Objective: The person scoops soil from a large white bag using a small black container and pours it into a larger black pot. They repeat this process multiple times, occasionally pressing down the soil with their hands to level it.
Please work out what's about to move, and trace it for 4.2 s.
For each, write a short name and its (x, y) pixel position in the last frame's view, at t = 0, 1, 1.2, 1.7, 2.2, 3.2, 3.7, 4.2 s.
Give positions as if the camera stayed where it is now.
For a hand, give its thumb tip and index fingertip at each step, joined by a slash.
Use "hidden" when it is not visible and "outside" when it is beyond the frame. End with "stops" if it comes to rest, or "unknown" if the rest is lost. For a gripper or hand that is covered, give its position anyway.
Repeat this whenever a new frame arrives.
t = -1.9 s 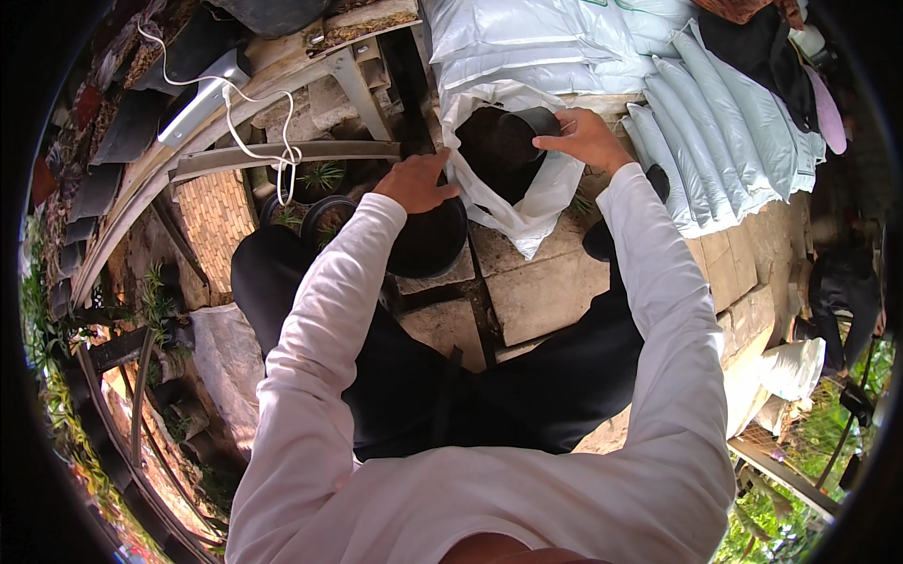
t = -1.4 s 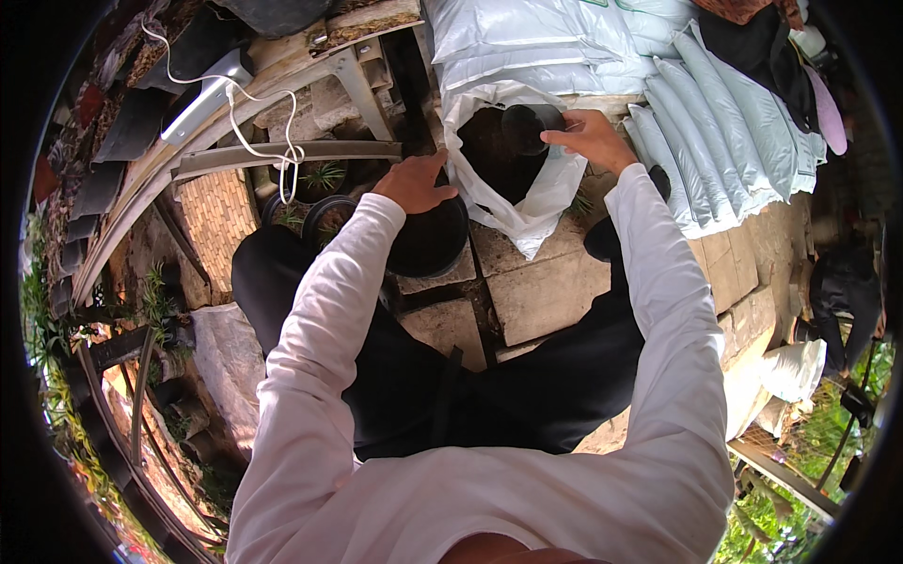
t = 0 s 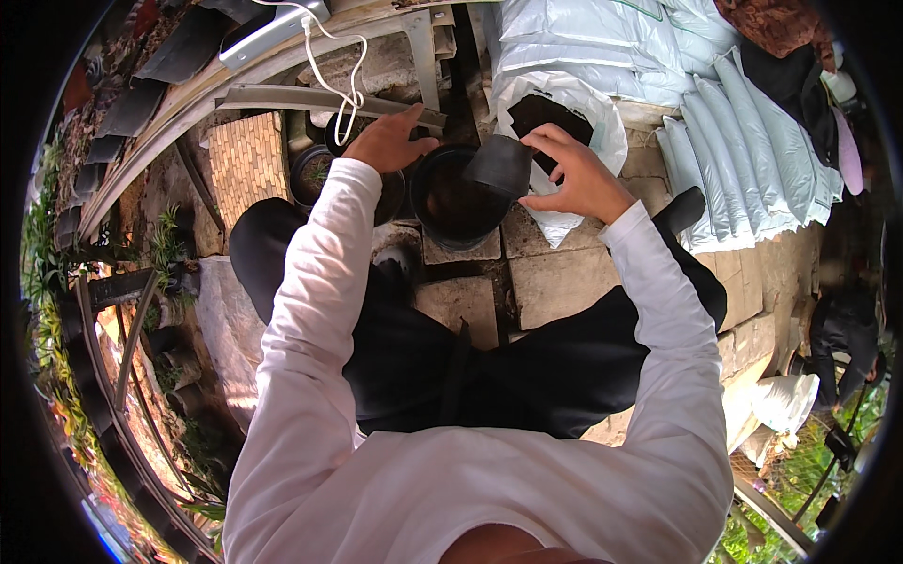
small black plastic container: (498, 166) (469, 167) (467, 182) (469, 189) (458, 176) (466, 192) (475, 193) (481, 194)
left hand: (434, 143)/(418, 102) (465, 197)/(470, 138) (458, 210)/(460, 159) (465, 212)/(467, 159) (465, 194)/(449, 147) (471, 216)/(461, 164) (485, 208)/(459, 162) (493, 208)/(467, 164)
right hand: (528, 200)/(522, 144) (499, 196)/(510, 188) (494, 225)/(511, 187) (487, 236)/(508, 182) stops

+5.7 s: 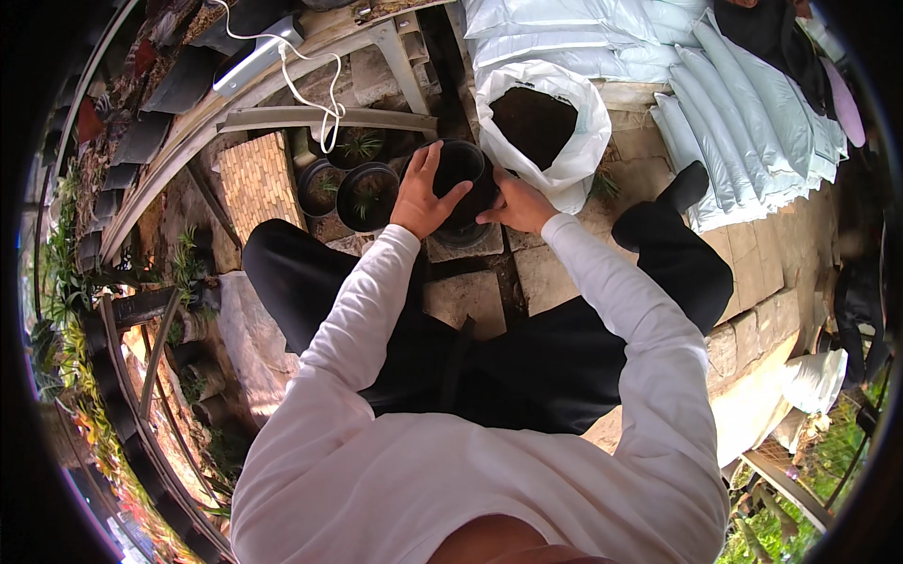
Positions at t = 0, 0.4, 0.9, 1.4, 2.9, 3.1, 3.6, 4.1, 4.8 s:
small black plastic container: (457, 168) (469, 179) (472, 172) (471, 178) (451, 162) (449, 166) (446, 179) (450, 192) (453, 179)
left hand: (470, 191)/(443, 145) (479, 193)/(448, 156) (487, 187)/(450, 150) (455, 213)/(478, 143) (449, 187)/(437, 136) (446, 194)/(435, 144) (442, 208)/(437, 153) (453, 221)/(438, 167) (459, 207)/(446, 151)
right hand: (479, 223)/(494, 177) (479, 222)/(491, 175) (479, 223)/(490, 173) (478, 221)/(485, 171) (485, 220)/(501, 179) (487, 220)/(502, 179) (484, 220)/(500, 177) (484, 224)/(504, 194) (488, 222)/(505, 195)

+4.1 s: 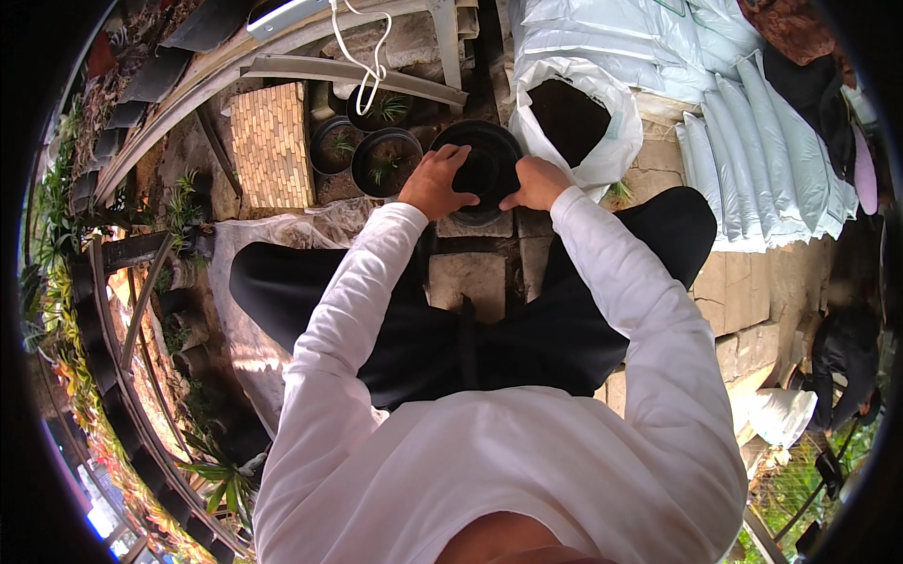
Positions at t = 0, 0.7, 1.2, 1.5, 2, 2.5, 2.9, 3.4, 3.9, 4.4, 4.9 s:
small black plastic container: (474, 173) (481, 162) (483, 154) (473, 148) (445, 108) (461, 136) (467, 146) (486, 151) (478, 149) (499, 147) (499, 150)
left hand: (473, 203)/(466, 147) (483, 190)/(479, 132) (486, 185)/(474, 125) (481, 178)/(460, 117) (461, 135)/(422, 79) (469, 163)/(446, 107) (471, 172)/(456, 118) (490, 173)/(469, 128) (485, 173)/(465, 120) (501, 173)/(494, 119) (498, 172)/(489, 120)
right hand: (502, 210)/(525, 183) (506, 209)/(526, 184) (504, 209)/(525, 182) (504, 189)/(523, 180) (514, 176)/(511, 181) (511, 192)/(507, 190) (511, 191)/(507, 185) (512, 193)/(509, 182) (510, 194)/(506, 185) (504, 197)/(514, 182) (497, 208)/(526, 155)

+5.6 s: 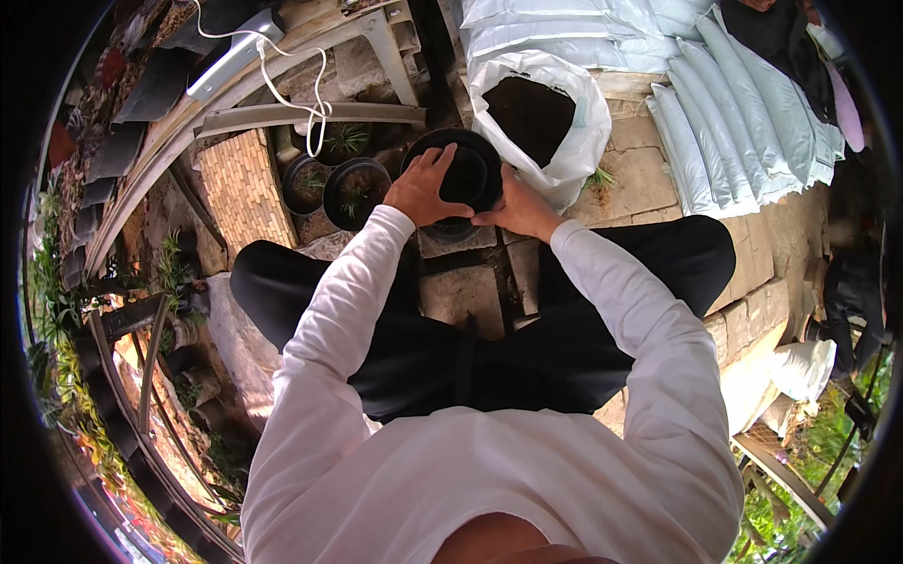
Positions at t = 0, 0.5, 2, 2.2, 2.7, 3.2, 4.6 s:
small black plastic container: (461, 175) (470, 172) (481, 160) (475, 159) (475, 167) (455, 163) (463, 164)
left hand: (464, 213)/(452, 142) (464, 208)/(471, 140) (489, 188)/(468, 140) (485, 182)/(461, 134) (482, 197)/(461, 137) (468, 194)/(444, 134) (479, 192)/(447, 132)

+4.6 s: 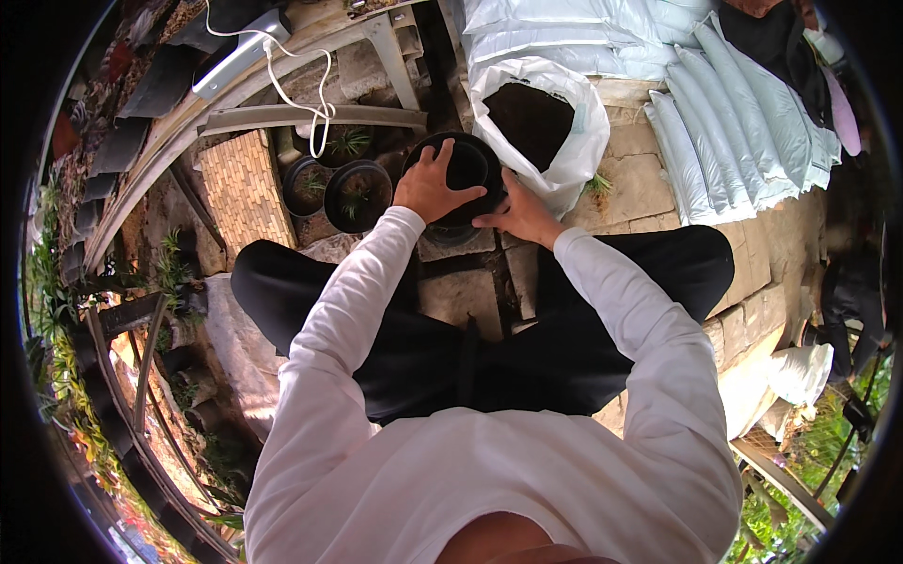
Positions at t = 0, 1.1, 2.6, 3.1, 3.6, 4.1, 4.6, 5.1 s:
small black plastic container: (464, 168) (443, 153) (443, 165) (438, 170) (465, 188) (442, 126) (494, 131) (539, 111)
left hand: (480, 195)/(449, 136) (464, 179)/(423, 124) (458, 189)/(430, 140) (454, 202)/(428, 145) (474, 230)/(459, 168) (458, 159)/(427, 85) (480, 168)/(494, 77) (488, 149)/(469, 60)
right hand: (475, 226)/(504, 167) (492, 201)/(491, 206) (493, 197)/(488, 207) (492, 197)/(488, 207) (494, 197)/(492, 208) (513, 122)/(517, 132) (503, 104)/(510, 102) (542, 122)/(558, 82)

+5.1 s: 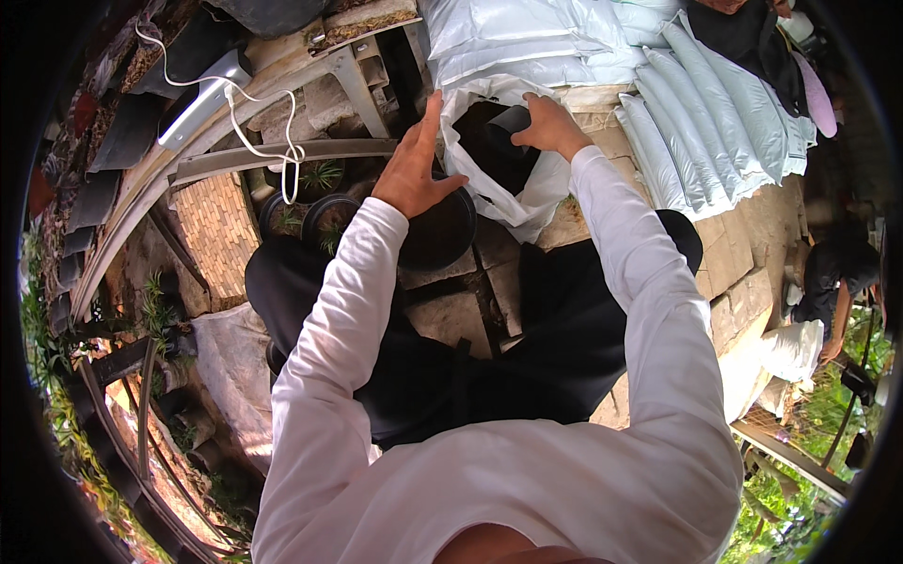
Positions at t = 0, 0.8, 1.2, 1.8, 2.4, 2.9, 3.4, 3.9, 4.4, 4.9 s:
small black plastic container: (509, 130) (498, 154) (525, 128) (536, 129) (497, 138) (472, 161) (450, 156) (439, 195) (463, 172) (442, 199)
left hand: (462, 178)/(436, 90) (461, 179)/(440, 95) (459, 175)/(433, 93) (462, 176)/(436, 95) (430, 169)/(406, 109) (398, 185)/(378, 139) (391, 184)/(371, 138) (391, 187)/(371, 142) stops
right hand: (513, 141)/(527, 98) (503, 157)/(512, 157) (537, 136)/(544, 127) (545, 144)/(556, 129) (518, 151)/(528, 134) (489, 181)/(502, 148) (467, 181)/(486, 137) (466, 223)/(472, 166) (484, 208)/(488, 150) (466, 233)/(464, 179)

